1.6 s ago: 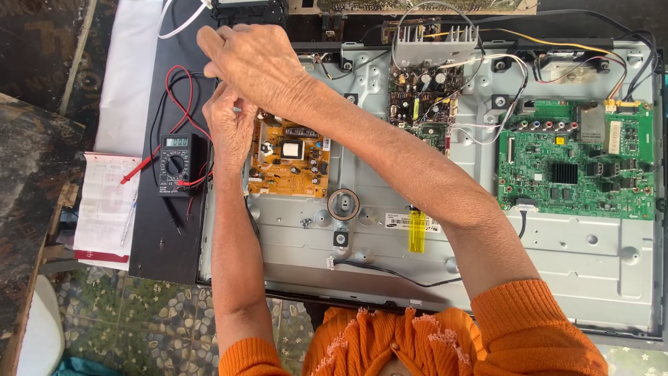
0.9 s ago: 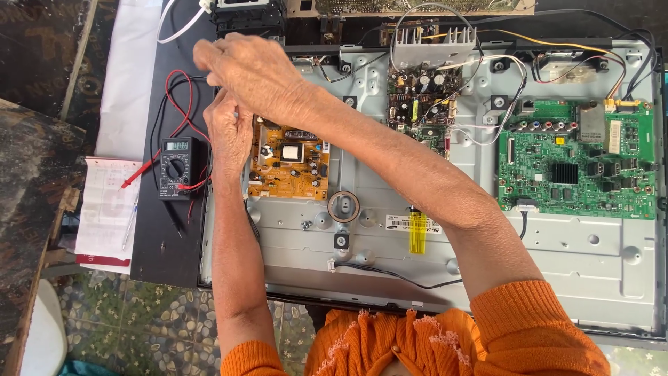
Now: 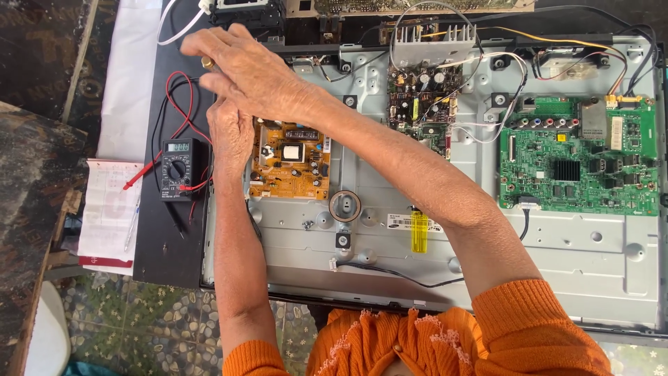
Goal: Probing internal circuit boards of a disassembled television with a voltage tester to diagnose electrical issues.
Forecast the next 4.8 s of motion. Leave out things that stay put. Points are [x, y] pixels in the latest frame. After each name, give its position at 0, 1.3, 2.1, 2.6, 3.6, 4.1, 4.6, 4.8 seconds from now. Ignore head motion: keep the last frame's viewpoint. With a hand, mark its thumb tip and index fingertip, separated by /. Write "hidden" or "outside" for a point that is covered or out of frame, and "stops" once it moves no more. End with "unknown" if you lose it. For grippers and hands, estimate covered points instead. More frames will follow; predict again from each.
clear voltage tester screwdriver: [208, 64] hidden [585, 222] [591, 242] [554, 232] [556, 233] stops
left hand: [246, 102]/[248, 100] [259, 97]/[252, 108] [259, 100]/[269, 91] [299, 198]/[297, 191] [301, 229]/[303, 220] [296, 228]/[300, 218] stops
right hand: [209, 77]/[190, 57] [219, 72]/[216, 65] [600, 240]/[604, 213] [628, 269]/[629, 247] [588, 235]/[585, 230] [585, 237]/[594, 233] [591, 233]/[592, 230] [595, 235]/[594, 231]

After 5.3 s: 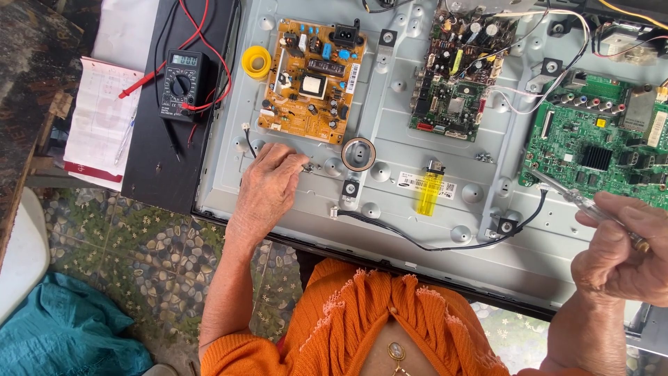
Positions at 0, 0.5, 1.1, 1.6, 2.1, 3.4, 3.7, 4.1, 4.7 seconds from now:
clear voltage tester screwdriver: [590, 209] [552, 199] [550, 199] [546, 199] [544, 197] [354, 146] stops
left hand: [295, 170]/[306, 162] [299, 173]/[305, 166] [299, 170]/[301, 171] [301, 173]/[311, 165] [307, 170]/[310, 164] stops
right hand: [619, 222]/[636, 215] [566, 208]/[590, 212] [562, 205]/[583, 211] [562, 205]/[578, 205] [558, 201]/[577, 205] [373, 148]/[364, 133] [373, 145]/[363, 130] [368, 149]/[360, 133] [376, 145]/[366, 129]

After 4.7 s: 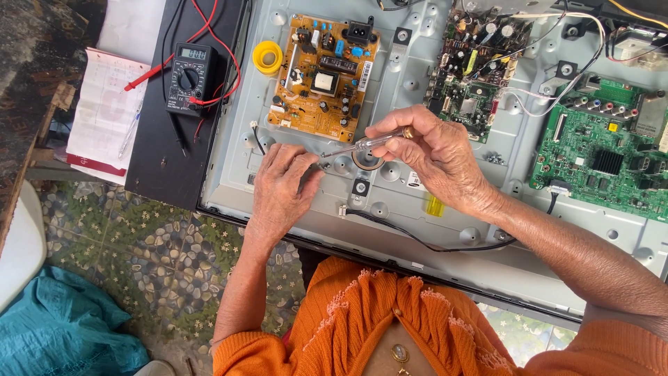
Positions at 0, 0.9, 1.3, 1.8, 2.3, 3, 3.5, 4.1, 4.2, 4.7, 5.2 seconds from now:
clear voltage tester screwdriver: [366, 144] [401, 126] [453, 52] [410, 3] outside [390, 5] [388, 5] [384, 5] stops
left hand: [318, 173]/[316, 160] [325, 171]/[317, 145] [333, 150]/[327, 128] [315, 44]/[337, 14] [323, 32]/[338, 32] [325, 35]/[338, 33] [323, 40]/[339, 38] [327, 41]/[341, 41] [327, 40]/[341, 41] [327, 39]/[339, 39] [328, 40]/[341, 35]
right hand: [389, 148]/[380, 131] [433, 135]/[424, 108] [486, 56]/[486, 26] outside outside outside outside outside outside stops

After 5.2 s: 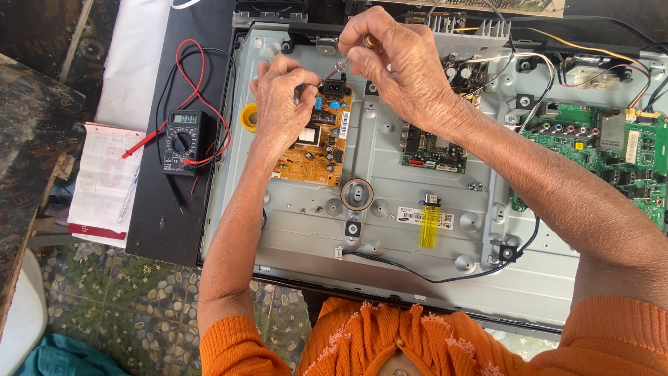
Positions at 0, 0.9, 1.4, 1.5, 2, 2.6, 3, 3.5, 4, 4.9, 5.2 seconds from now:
clear voltage tester screwdriver: [344, 63] [341, 62] [340, 68] [340, 68] [339, 70] [337, 72] [333, 71] [323, 69] hidden hidden hidden
left hand: [308, 91]/[318, 85] [306, 92]/[316, 91] [302, 92]/[314, 81] [302, 93]/[316, 84] [305, 91]/[318, 87] [306, 92]/[318, 88] [306, 92]/[317, 88] [307, 92]/[317, 89] [305, 91]/[319, 85] [322, 77]/[328, 67] [323, 67]/[325, 64]
right hand: [352, 54]/[349, 45] [348, 54]/[345, 46] [347, 61]/[344, 52] [347, 61]/[344, 51] [345, 63]/[342, 55] [344, 70]/[341, 60] [336, 73]/[332, 63] [328, 75]/[324, 70] [305, 75]/[308, 70] [315, 53]/[318, 45] [306, 51]/[304, 31]

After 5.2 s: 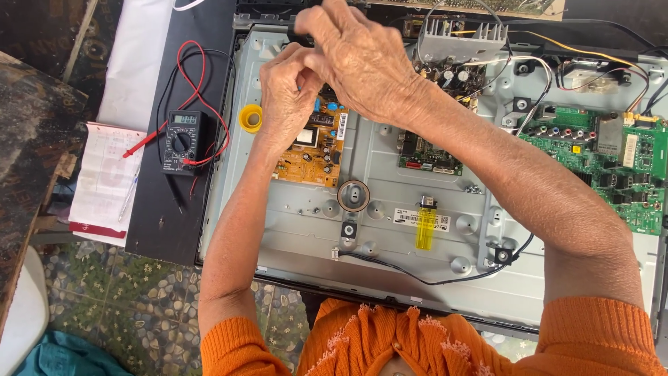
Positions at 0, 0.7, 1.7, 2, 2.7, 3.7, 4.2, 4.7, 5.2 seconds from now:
clear voltage tester screwdriver: hidden [317, 41] [312, 48] [314, 51] [330, 62] [383, 235] [364, 232] stops
left hand: [326, 71]/[329, 68] [341, 70]/[323, 59] [334, 72]/[330, 59] [335, 76]/[333, 77] [327, 96]/[319, 69] [318, 207]/[323, 201] stops
right hand: [310, 55]/[308, 35] [302, 53]/[326, 48] [316, 56]/[313, 52] [301, 66]/[320, 57] [362, 49]/[354, 54] [402, 256]/[396, 240] [374, 253]/[369, 236] [371, 250]/[367, 233] [368, 248]/[365, 231]

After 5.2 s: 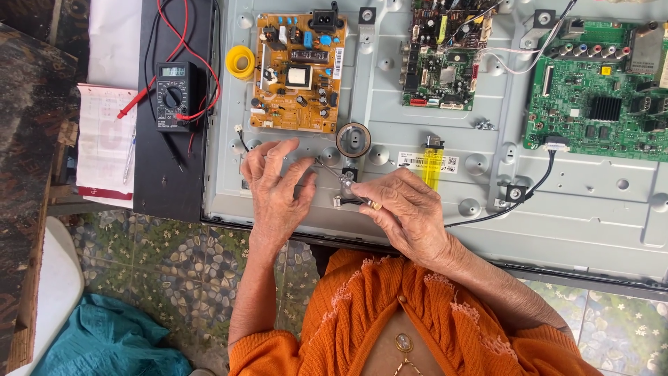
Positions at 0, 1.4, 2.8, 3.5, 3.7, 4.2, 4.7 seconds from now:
clear voltage tester screwdriver: [349, 185] [400, 155] [407, 4] [397, 1] [399, 1] outside outside
left hand: [312, 168]/[313, 163] [315, 166]/[313, 158] [301, 36]/[333, 13] [309, 34]/[337, 21] [311, 33]/[336, 21] [313, 37]/[334, 20] [312, 39]/[332, 19]
right hand: [360, 203]/[353, 185] [436, 159]/[433, 140] [440, 3]/outside [425, 1]/outside outside outside outside

